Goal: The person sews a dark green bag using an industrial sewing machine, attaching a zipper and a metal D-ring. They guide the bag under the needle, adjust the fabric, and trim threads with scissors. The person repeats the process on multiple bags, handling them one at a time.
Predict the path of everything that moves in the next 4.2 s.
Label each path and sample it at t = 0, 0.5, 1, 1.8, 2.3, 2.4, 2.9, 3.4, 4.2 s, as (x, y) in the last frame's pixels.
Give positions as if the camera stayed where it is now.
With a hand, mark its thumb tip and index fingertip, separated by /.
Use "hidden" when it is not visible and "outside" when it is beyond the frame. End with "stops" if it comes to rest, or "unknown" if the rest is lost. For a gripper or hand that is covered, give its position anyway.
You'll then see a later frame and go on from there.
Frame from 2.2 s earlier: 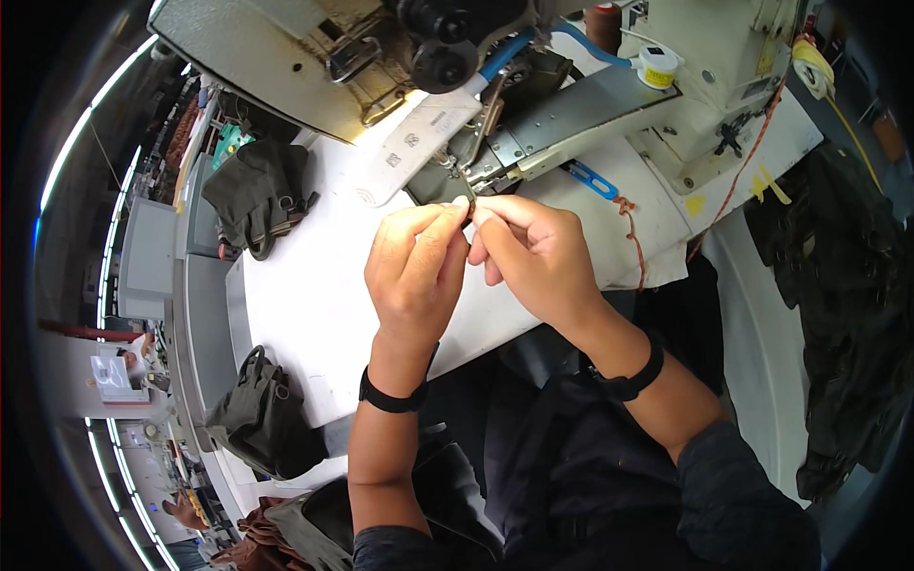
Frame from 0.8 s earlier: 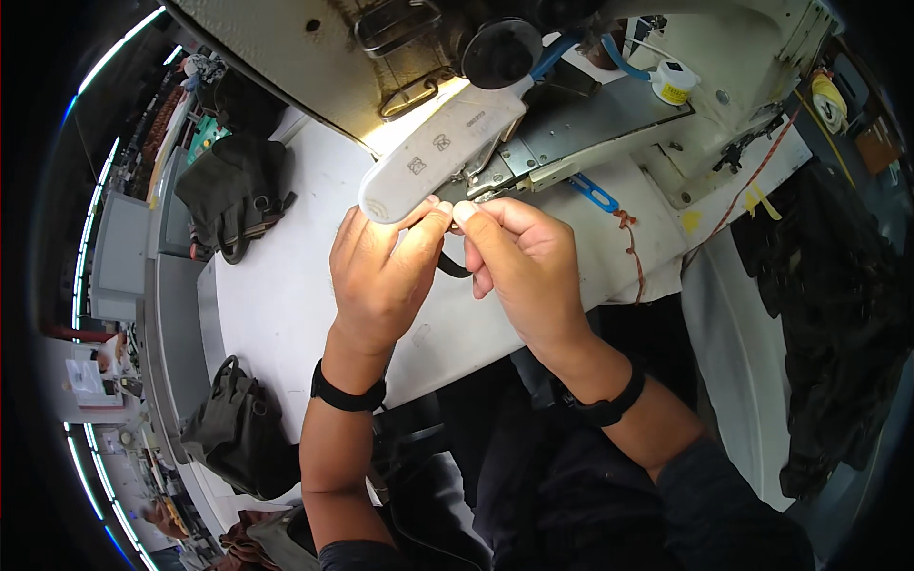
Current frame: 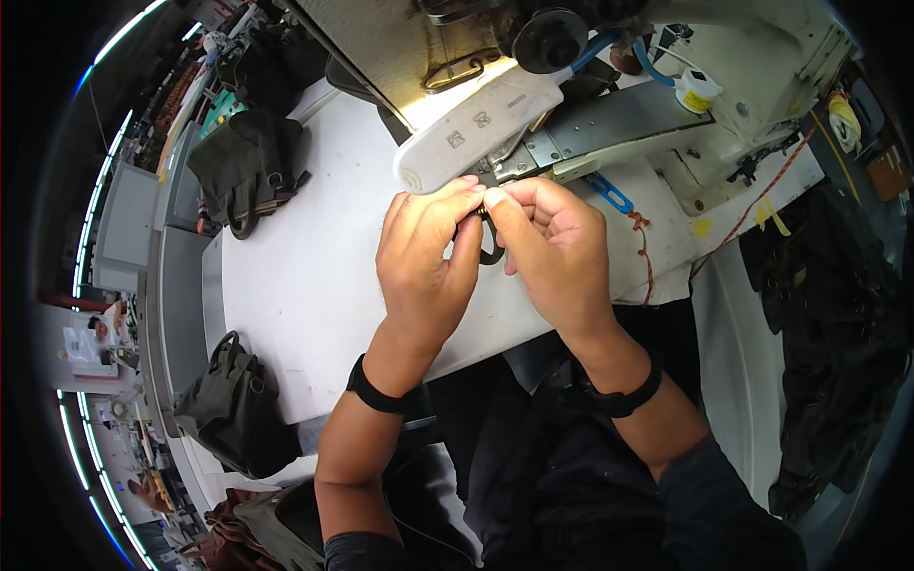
dark green zippered bag: (486, 221) (485, 204) (486, 192) (480, 180) (487, 204) (489, 206) (486, 205) (480, 199) (391, 85)
left hand: (468, 210)/(475, 194) (467, 203)/(472, 187) (467, 207)/(475, 187) (464, 195)/(471, 179) (458, 190)/(467, 177) (460, 193)/(468, 178) (461, 187)/(469, 172) (456, 186)/(466, 169) (489, 195)/(488, 175)
right hand: (492, 196)/(489, 214) (503, 192)/(483, 207) (505, 202)/(481, 218) (513, 205)/(474, 208) (526, 250)/(512, 250) (526, 251)/(514, 252) (527, 255)/(514, 251) (601, 252)/(587, 247) unknown

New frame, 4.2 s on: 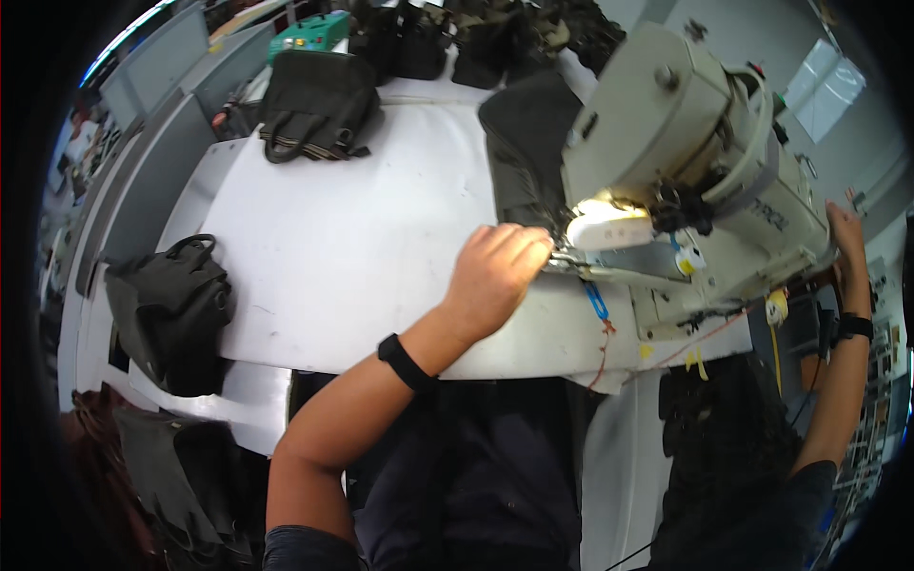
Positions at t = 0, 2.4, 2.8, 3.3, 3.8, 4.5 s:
dark green zippered bag: (526, 150) (533, 262) (525, 140) (516, 132) (504, 228) (446, 214)
left hand: (539, 261)/(549, 248) (525, 246)/(541, 239) (522, 258)/(540, 245) (519, 262)/(536, 244) (488, 200)/(527, 188) (426, 248)/(458, 234)
right hand: (833, 203)/(831, 210) (819, 261)/(814, 261) (821, 218)/(828, 216) (813, 265)/(807, 255) (602, 261)/(588, 251) (574, 238)/(560, 244)

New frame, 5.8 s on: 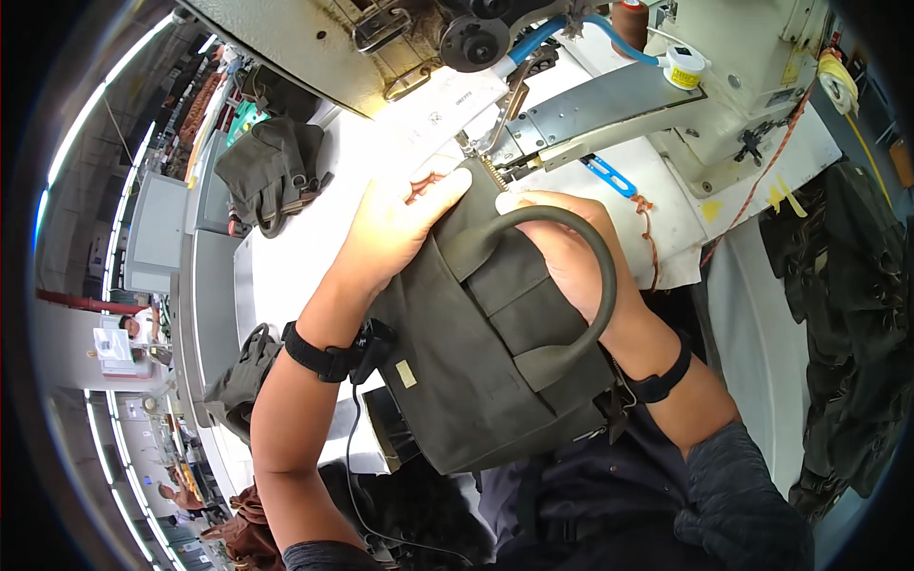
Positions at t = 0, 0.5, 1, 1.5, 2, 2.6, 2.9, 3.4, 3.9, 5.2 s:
dark green zippered bag: (486, 335) (470, 322) (465, 311) (465, 314) (453, 320) (443, 311) (444, 306) (428, 288) (485, 312) (452, 250)
left hand: (462, 181)/(468, 180) (460, 163)/(470, 156) (452, 139)/(464, 130) (443, 136)/(453, 92) (557, 374)/(563, 365) (545, 365)/(545, 376) (547, 364)/(548, 375) (570, 350)/(589, 303) (462, 334)/(450, 281) (557, 331)/(494, 242)
right hand: (510, 215)/(498, 214) (510, 210)/(507, 218) (513, 217)/(514, 237) (556, 268)/(553, 277) (574, 314)/(580, 344) (566, 318)/(575, 355) (555, 330)/(569, 358) (552, 336)/(554, 357) (551, 341)/(556, 370) (545, 293)/(561, 334)

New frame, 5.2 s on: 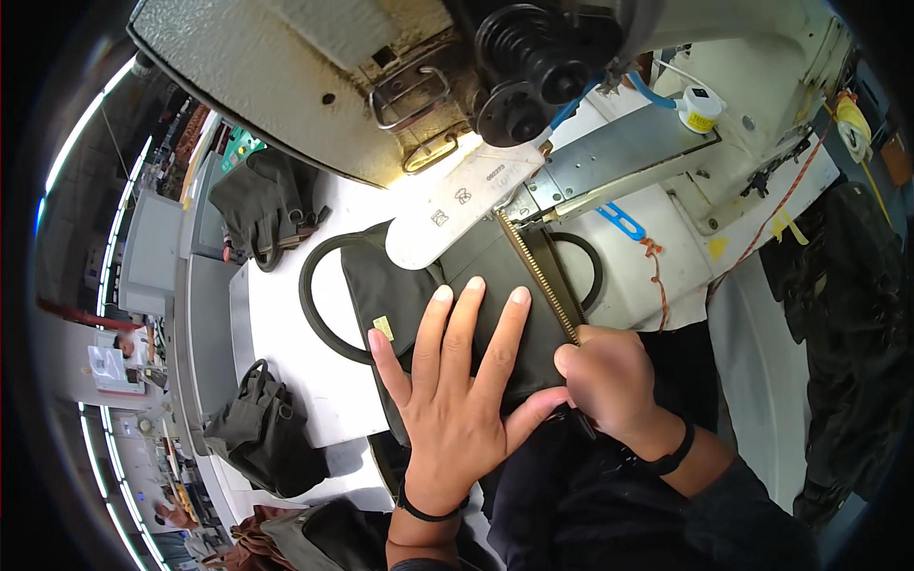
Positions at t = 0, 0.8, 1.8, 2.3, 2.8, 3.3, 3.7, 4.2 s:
dark green zippered bag: (464, 307) (445, 294) (481, 291) (409, 284) (392, 260) (413, 276) (449, 285) (399, 282)
left hand: (573, 388)/(507, 298) (557, 350)/(503, 267) (497, 281)/(480, 239) (510, 282)/(490, 234) (501, 269)/(483, 235) (502, 273)/(479, 232) (412, 243)/(426, 210) (343, 195)/(340, 185)
right hand: (560, 350)/(574, 388) (546, 312)/(564, 354) (498, 244)/(515, 290) (513, 254)/(518, 267) (507, 238)/(501, 253) (546, 264)/(545, 240) (781, 537)/(804, 537) (833, 476)/(834, 478)

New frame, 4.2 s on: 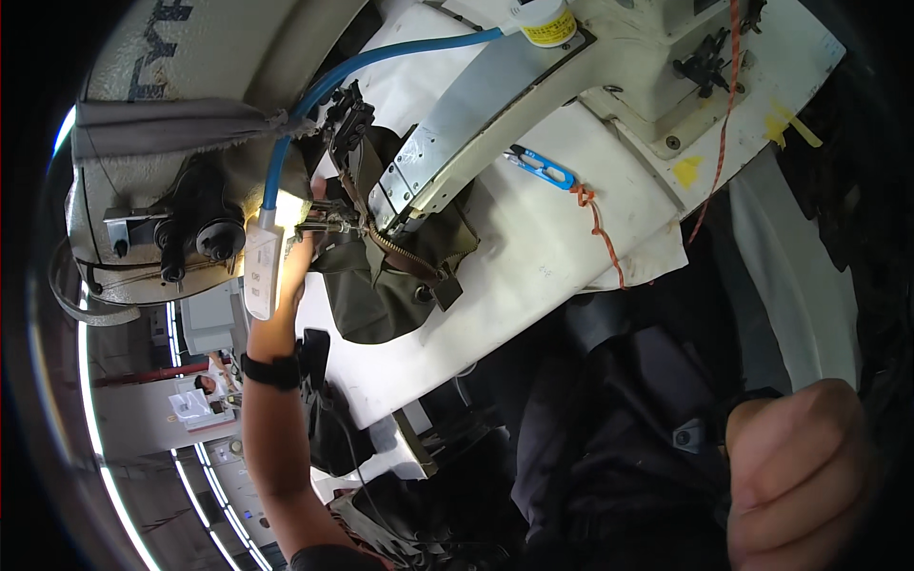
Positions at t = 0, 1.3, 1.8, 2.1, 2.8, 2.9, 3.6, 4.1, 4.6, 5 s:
dark green zippered bag: (383, 278) (381, 295) (391, 268) (350, 293) (329, 290) (323, 291) (325, 272) (327, 262) (335, 276) (397, 352)
left hand: (309, 225)/(311, 214) (340, 201)/(348, 180) (344, 248)/(334, 237) (425, 265)/(374, 243) (393, 264)/(380, 251) (390, 262)/(379, 247) (386, 246)/(378, 233) (396, 249)/(378, 228) (377, 318)/(362, 297) (366, 256)/(354, 237)
right hand: (750, 570)/outside (593, 381)/(585, 348) (536, 326)/(535, 308) (421, 253)/(427, 240) (406, 246)/(406, 254) (400, 243)/(399, 251) (404, 234)/(420, 253) (400, 230)/(413, 247) (425, 226)/(388, 230) (428, 195)/(397, 205)

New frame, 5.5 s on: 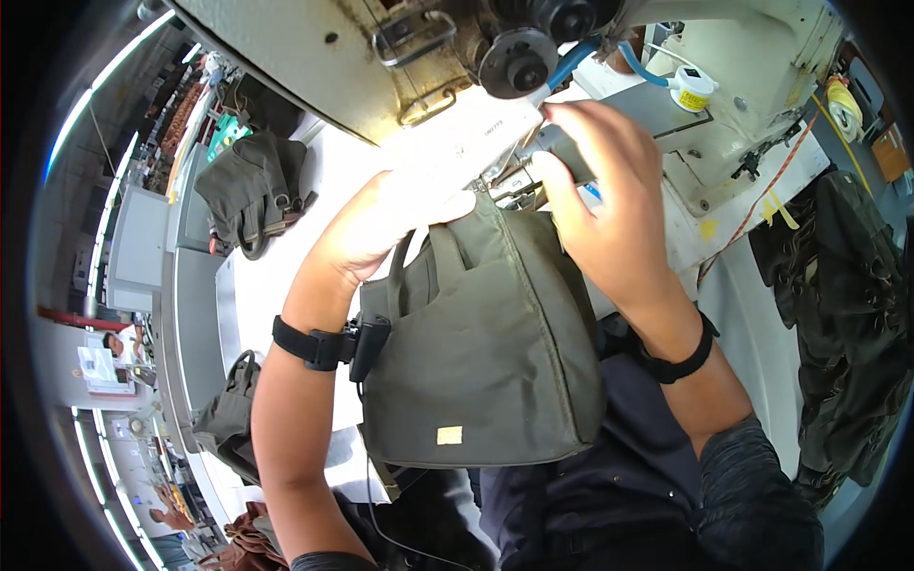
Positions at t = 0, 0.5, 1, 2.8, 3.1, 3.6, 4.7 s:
dark green zippered bag: (478, 343) (488, 345) (503, 342) (501, 333) (494, 329) (498, 320) (357, 254)
left hand: (458, 208)/(468, 176) (462, 208)/(462, 167) (457, 195)/(464, 162) (489, 218)/(488, 181) (486, 210)/(482, 176) (477, 209)/(482, 167) (474, 297)/(485, 219)
right hand: (563, 161)/(559, 127) (518, 242)/(499, 226) (524, 228)/(514, 222) (524, 181)/(535, 179) (522, 171)/(533, 167) (515, 174)/(528, 172) (490, 263)/(491, 251)

